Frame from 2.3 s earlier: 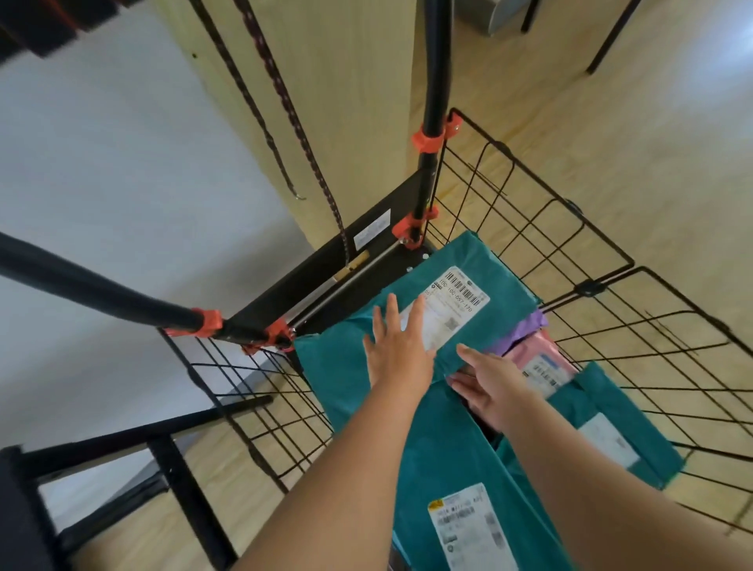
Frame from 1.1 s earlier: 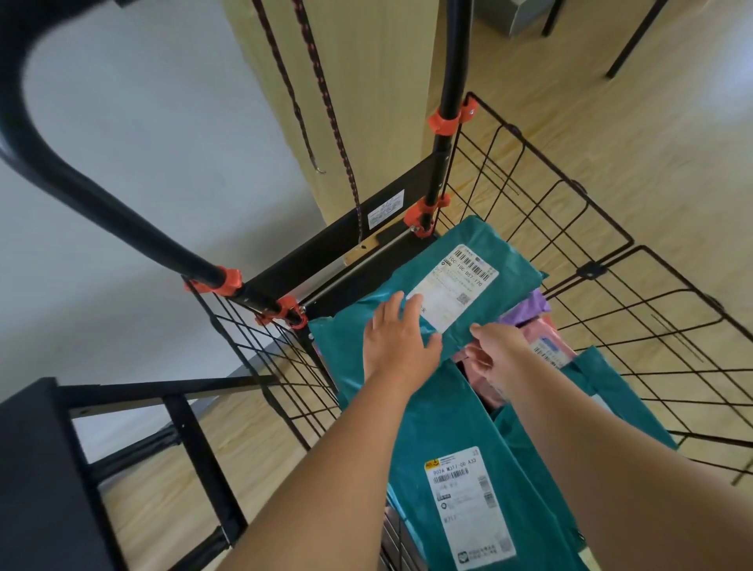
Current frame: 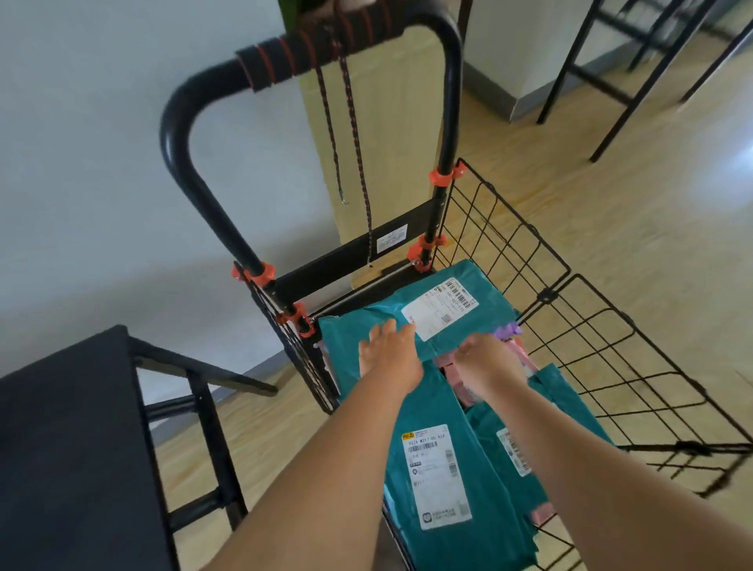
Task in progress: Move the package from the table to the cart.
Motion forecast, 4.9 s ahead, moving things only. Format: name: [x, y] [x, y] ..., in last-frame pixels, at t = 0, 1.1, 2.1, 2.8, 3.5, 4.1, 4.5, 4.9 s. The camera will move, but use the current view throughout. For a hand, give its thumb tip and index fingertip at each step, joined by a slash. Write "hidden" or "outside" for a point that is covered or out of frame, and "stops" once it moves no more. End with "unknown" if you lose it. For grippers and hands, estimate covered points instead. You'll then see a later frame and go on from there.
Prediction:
small brown cardboard box: hidden outside outside outside outside outside outside [589, 435]
left hand: [414, 357]/[410, 321] outside/[56, 520] outside outside outside outside/[220, 540] [446, 534]/[406, 476] [560, 403]/[544, 389]
right hand: [458, 349]/[459, 362] [125, 526]/[128, 521] outside outside outside/[13, 528] outside [535, 555]/[564, 550] [619, 413]/[633, 396]

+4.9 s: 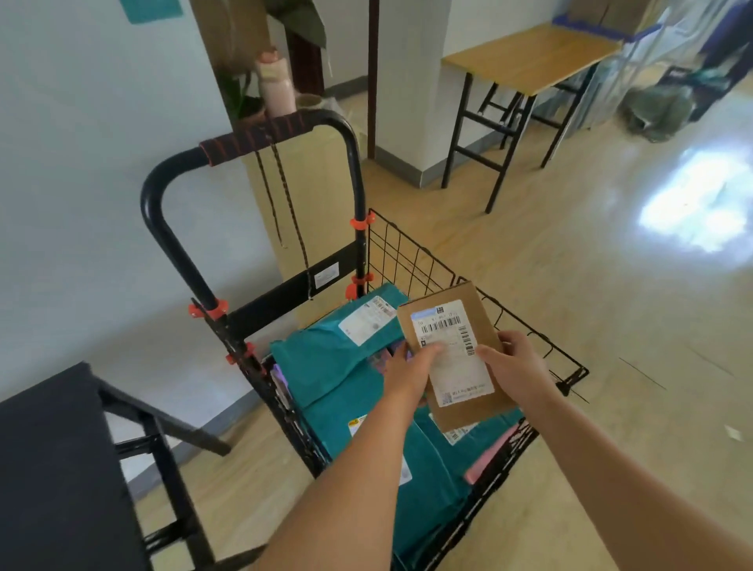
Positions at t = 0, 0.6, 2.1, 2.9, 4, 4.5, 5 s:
small brown cardboard box: [456, 356] [443, 377] [451, 388] [443, 362] [422, 358] stops
left hand: [440, 344]/[433, 340] [439, 384]/[433, 379] [447, 390]/[411, 385] [437, 365]/[428, 329] [433, 357]/[411, 344] [403, 389]/[393, 372] [320, 450]/[304, 426]
right hand: [478, 345]/[489, 336] [458, 373]/[456, 363] [461, 364]/[471, 381] [461, 369]/[457, 398] [441, 360]/[447, 383] [440, 363]/[446, 372] [358, 402]/[354, 405]

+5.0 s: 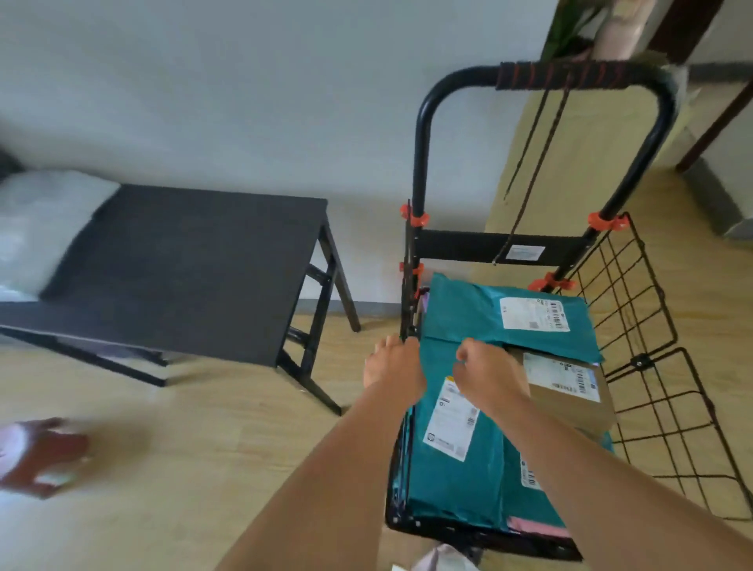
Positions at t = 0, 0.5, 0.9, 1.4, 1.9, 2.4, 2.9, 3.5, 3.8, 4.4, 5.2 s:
grey mailer with blue-marked label: [47, 230] [47, 230] [47, 230] [47, 230] [47, 230] [47, 230] [47, 230] [33, 246] [31, 250] [43, 235] [74, 231]
left hand: [412, 366]/[414, 341] [206, 390]/[223, 363] [87, 392]/[110, 360] [47, 339]/[67, 317] [22, 268]/[40, 256] [12, 224]/[28, 215] [35, 217]/[41, 202] [39, 220]/[43, 204] [36, 221]/[40, 205] [27, 205]/[33, 192] [63, 192]/[63, 181]
right hand: [467, 360]/[462, 360] [250, 369]/[250, 376] [143, 368]/[145, 378] [100, 318]/[104, 324] [82, 252]/[87, 254] [57, 221]/[61, 224] [74, 230]/[100, 226] [54, 222]/[63, 225] [40, 227]/[70, 232] [81, 207]/[63, 212] [100, 220]/[83, 217]

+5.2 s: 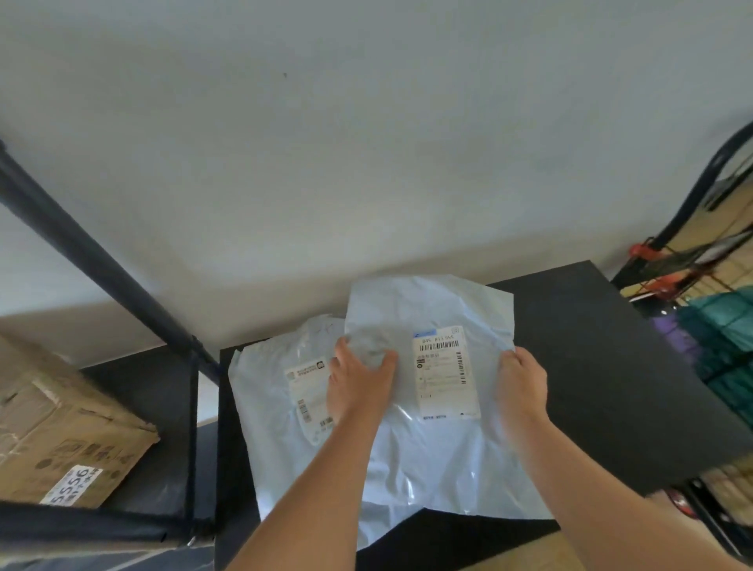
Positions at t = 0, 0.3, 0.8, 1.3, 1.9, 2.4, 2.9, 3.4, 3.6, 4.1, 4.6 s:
grey mailer with blue-marked label: [441, 394] [533, 408] outside outside outside outside outside outside outside outside outside
left hand: [388, 350]/[345, 336] [476, 353]/[427, 326] [716, 385]/[660, 340] outside outside outside outside outside outside outside outside
right hand: [505, 365]/[504, 369] [568, 366]/[581, 369] outside outside outside outside outside outside outside outside outside

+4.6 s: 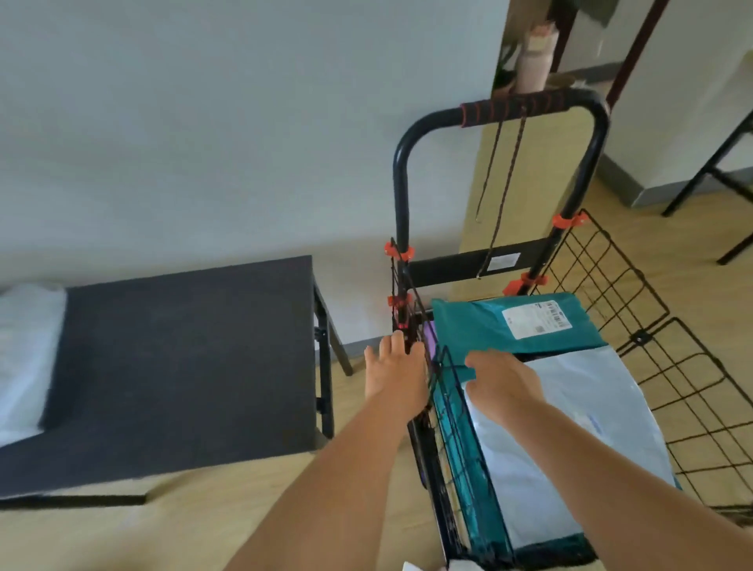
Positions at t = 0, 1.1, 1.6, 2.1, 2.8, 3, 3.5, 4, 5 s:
grey mailer with yellow-marked label: [26, 359] [26, 359] [26, 359] [26, 359] outside outside [13, 367] [60, 400] [362, 466]
left hand: [418, 378]/[419, 340] [72, 474]/[60, 447] outside outside outside outside outside [52, 352]/[68, 335] [341, 365]/[360, 340]
right hand: [478, 376]/[469, 369] [112, 451]/[120, 432] [45, 398]/[58, 385] [35, 360]/[56, 342] [29, 364]/[54, 356] [40, 365]/[39, 376] [96, 378]/[90, 378] [175, 431]/[170, 422] [474, 515]/[464, 520]

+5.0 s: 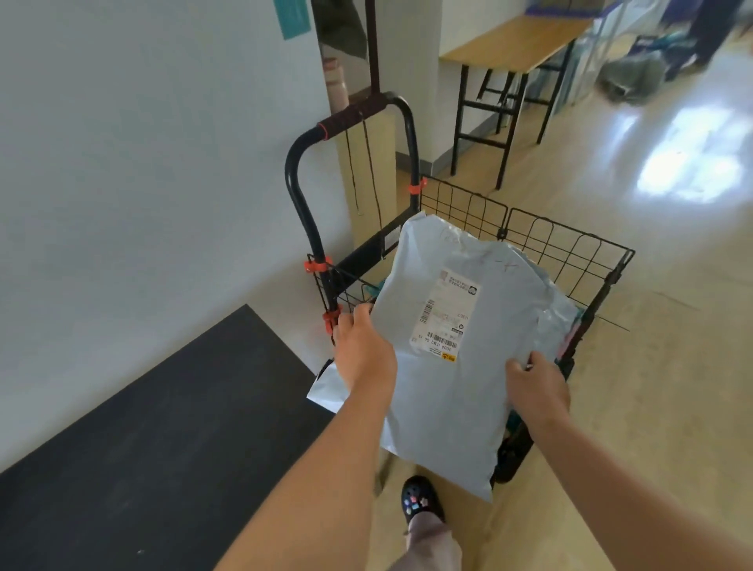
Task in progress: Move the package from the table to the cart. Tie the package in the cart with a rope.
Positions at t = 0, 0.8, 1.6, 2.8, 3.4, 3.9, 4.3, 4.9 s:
grey mailer with yellow-marked label: [453, 347] [520, 271] [505, 305] [480, 293] stops
black and red bungee cord: [371, 165] [371, 165] [371, 165] [371, 165] [371, 165] [371, 165] [363, 165] [393, 120]
left hand: [367, 333]/[367, 309] [464, 254]/[460, 232] [474, 317]/[441, 276] [494, 319]/[459, 292] [424, 222]/[402, 205] [376, 139]/[354, 110] [357, 139]/[343, 105] [378, 104]/[371, 77]
right hand: [514, 359]/[511, 368] [561, 304]/[557, 300] [528, 289]/[504, 270] [511, 291]/[490, 290] [439, 198]/[443, 204] [383, 132]/[372, 122] [372, 136]/[357, 133] [387, 87]/[384, 89]

